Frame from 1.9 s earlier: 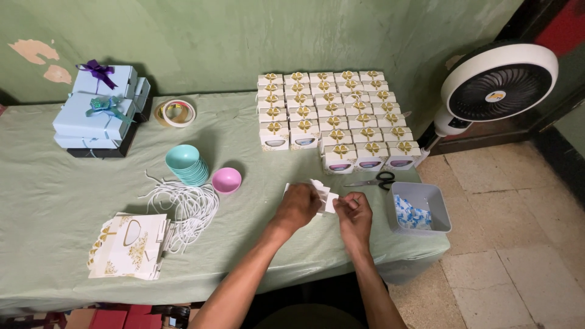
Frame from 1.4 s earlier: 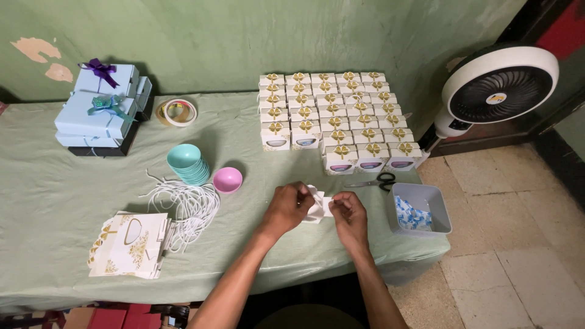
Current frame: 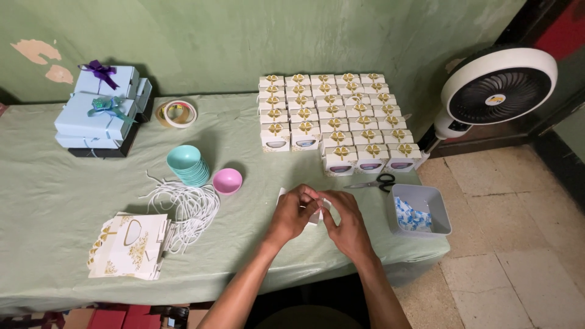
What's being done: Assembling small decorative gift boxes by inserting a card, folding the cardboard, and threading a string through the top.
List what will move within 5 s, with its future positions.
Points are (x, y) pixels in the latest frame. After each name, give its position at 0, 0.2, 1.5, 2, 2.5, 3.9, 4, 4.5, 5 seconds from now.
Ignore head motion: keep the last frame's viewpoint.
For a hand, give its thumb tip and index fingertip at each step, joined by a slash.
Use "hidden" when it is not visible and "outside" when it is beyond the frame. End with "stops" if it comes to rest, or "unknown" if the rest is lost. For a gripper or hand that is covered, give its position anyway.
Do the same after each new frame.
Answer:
right hand: (323, 211)/(317, 194) (324, 205)/(320, 196) (322, 212)/(318, 204) (325, 211)/(320, 207) (326, 211)/(320, 207) (325, 211)/(331, 204) (324, 211)/(331, 204) (323, 215)/(329, 203) (326, 210)/(332, 199)

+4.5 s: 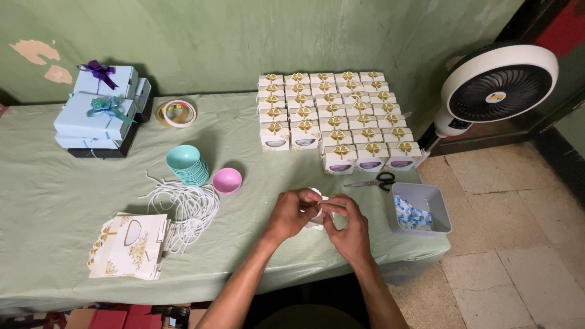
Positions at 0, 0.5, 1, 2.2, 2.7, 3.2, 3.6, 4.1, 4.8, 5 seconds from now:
left hand: (319, 210)/(322, 200) (318, 206)/(321, 200) (317, 207)/(323, 202) (317, 202)/(322, 200) (315, 199)/(320, 196) (313, 198)/(317, 196) (313, 199)/(318, 197) (312, 197)/(317, 198) (326, 210)/(321, 195) (329, 214)/(322, 198)

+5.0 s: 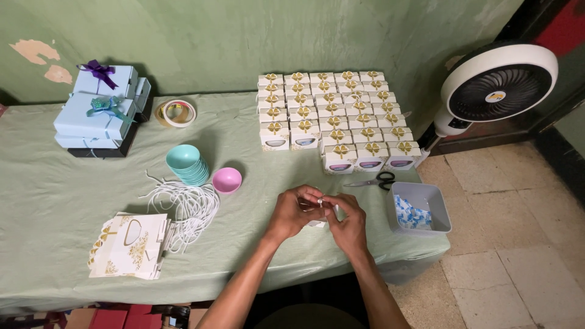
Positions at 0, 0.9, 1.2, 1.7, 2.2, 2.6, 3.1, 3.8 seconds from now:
white string: (319, 201) (316, 202) (316, 201) (313, 197) (314, 201) (312, 206) (311, 211) hidden
left hand: (330, 213)/(322, 197) (317, 201)/(319, 197) (316, 201)/(320, 197) (316, 206)/(319, 198) (317, 211)/(323, 207) (316, 212)/(325, 207) (320, 213)/(328, 206) (304, 194)/(308, 189)
right hand: (326, 209)/(323, 199) (328, 208)/(318, 199) (330, 209)/(319, 198) (339, 198)/(338, 188) (330, 212)/(334, 197) (339, 207)/(344, 195) (331, 210)/(336, 199) (339, 194)/(343, 192)

